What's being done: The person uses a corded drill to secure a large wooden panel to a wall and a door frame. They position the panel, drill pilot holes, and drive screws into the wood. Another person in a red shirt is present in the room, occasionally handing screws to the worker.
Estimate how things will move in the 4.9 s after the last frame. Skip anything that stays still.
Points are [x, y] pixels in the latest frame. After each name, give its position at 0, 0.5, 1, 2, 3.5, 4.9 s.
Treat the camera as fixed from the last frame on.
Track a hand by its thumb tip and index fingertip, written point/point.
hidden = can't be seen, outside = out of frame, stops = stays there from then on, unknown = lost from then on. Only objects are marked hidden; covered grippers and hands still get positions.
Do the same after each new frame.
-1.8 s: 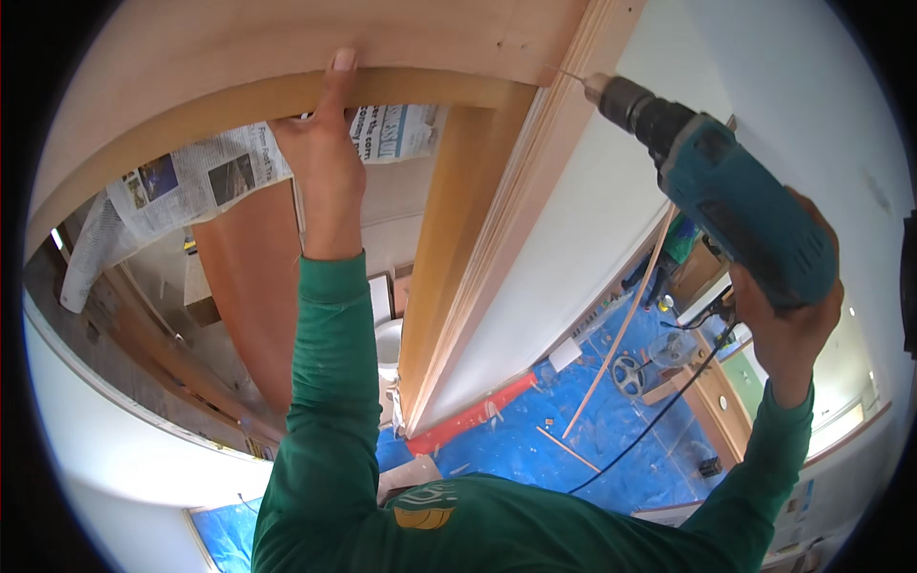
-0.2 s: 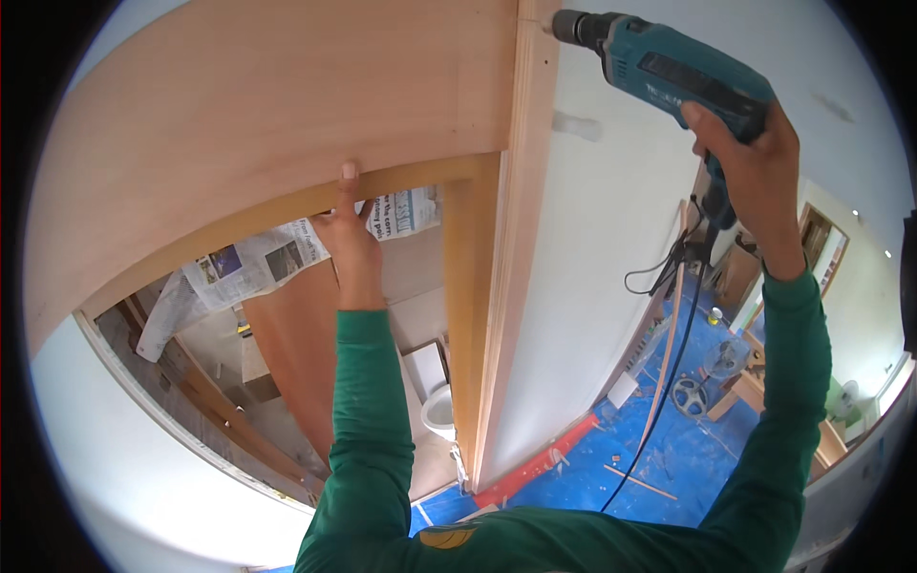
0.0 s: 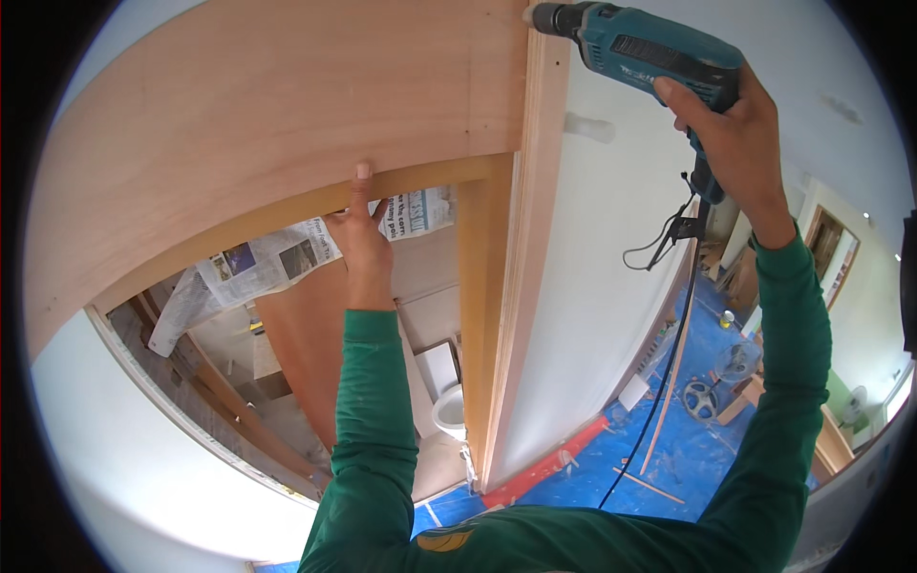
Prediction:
teal corded drill: [656, 57] [646, 51] [635, 37] [664, 21] [658, 19] [668, 33]
right hand: [668, 89]/[686, 67] [654, 83]/[676, 62] [638, 46]/[657, 21] [658, 55]/[687, 39] [635, 38]/[645, 3] [621, 43]/[628, 9]

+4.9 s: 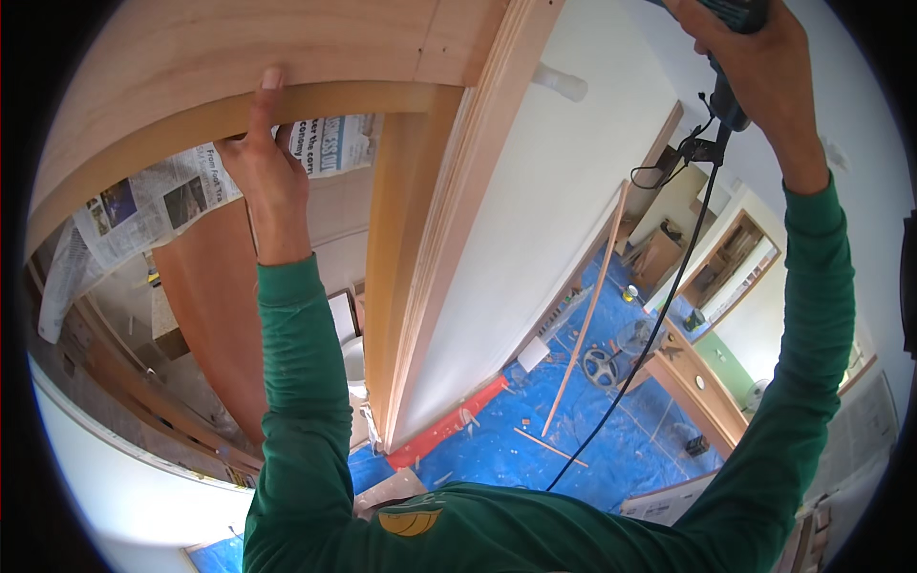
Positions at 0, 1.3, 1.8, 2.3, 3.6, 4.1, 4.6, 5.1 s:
teal corded drill: [728, 14] [716, 10] outside hidden [531, 440] [534, 544] outside [510, 568]
left hand: [272, 76]/[240, 75] [280, 78]/[238, 80] [264, 87]/[229, 90] [285, 79]/[244, 95] [233, 64]/[227, 56] unknown

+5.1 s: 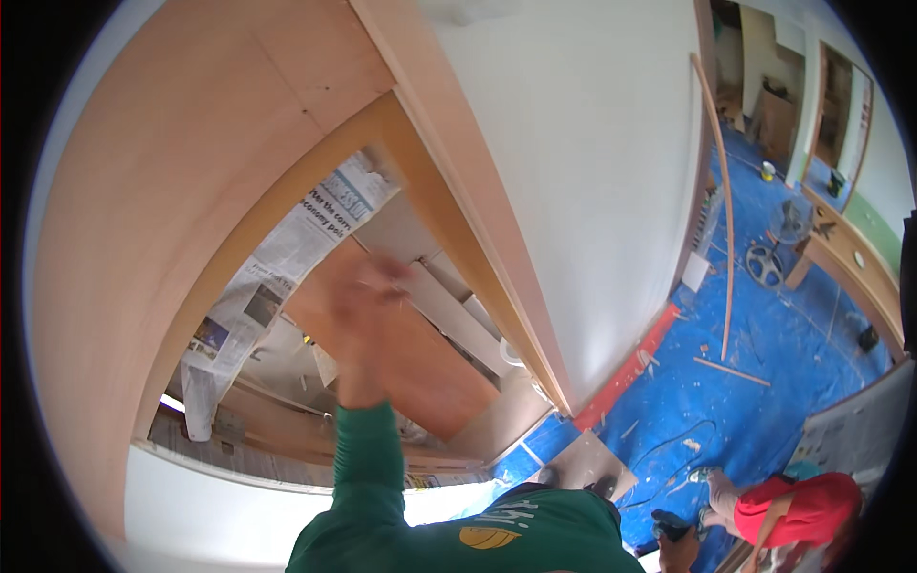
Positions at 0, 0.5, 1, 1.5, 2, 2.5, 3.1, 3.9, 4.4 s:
teal corded drill: [669, 529] [670, 531] [662, 538] [654, 545] [653, 543] [645, 546] [646, 542] [655, 541] [664, 534]
bunch of small dark screws: hidden hidden hidden hidden hidden [642, 446] [633, 457] [628, 464] [624, 469]
left hand: [358, 291]/[384, 268] outside [645, 530]/[653, 537] [592, 495]/[608, 497] [623, 464]/[619, 469] [659, 431]/[654, 445] [657, 456]/[651, 464] [623, 474]/[617, 481] [637, 460]/[635, 478]
right hand: [660, 539]/[688, 525] [658, 534]/[688, 526] [652, 550]/[673, 547] [641, 550]/[662, 556] [641, 549]/[658, 558] [635, 552]/[653, 559] [633, 553]/[659, 549] [643, 548]/[666, 546] [651, 536]/[675, 533]

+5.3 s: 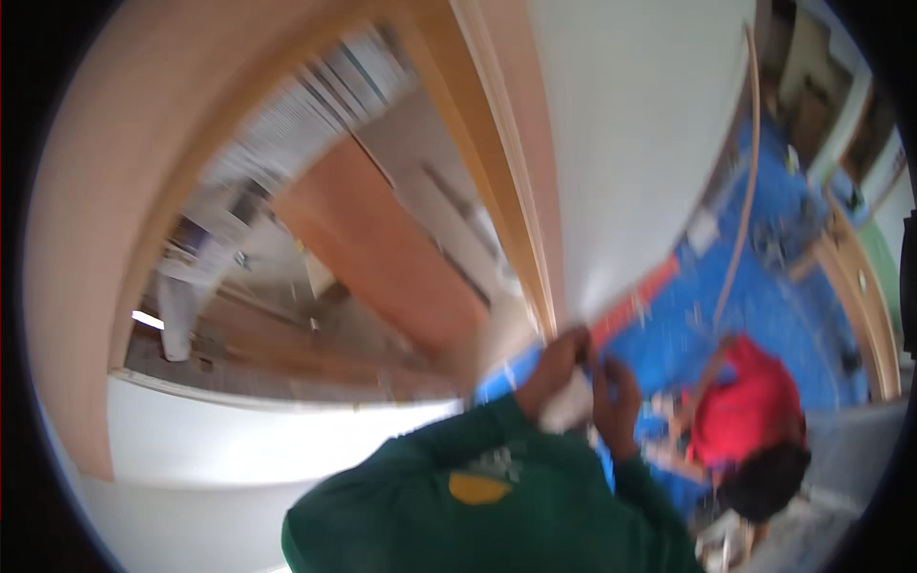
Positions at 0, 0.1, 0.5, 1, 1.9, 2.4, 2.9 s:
bunch of small dark screws: [577, 340] [573, 329] [576, 331] [574, 330] [565, 321] [571, 323] [552, 347]
left hand: [583, 338]/[588, 350] [563, 313]/[572, 325] [566, 301]/[580, 317] [566, 305]/[579, 321] [553, 296]/[580, 295] [559, 308]/[580, 305] [548, 347]/[556, 343]
right hand: [602, 376]/[607, 363] [595, 370]/[600, 355] [568, 355]/[578, 341] [567, 342]/[574, 339] [575, 333]/[573, 327] [581, 351]/[576, 355] [556, 351]/[557, 353]

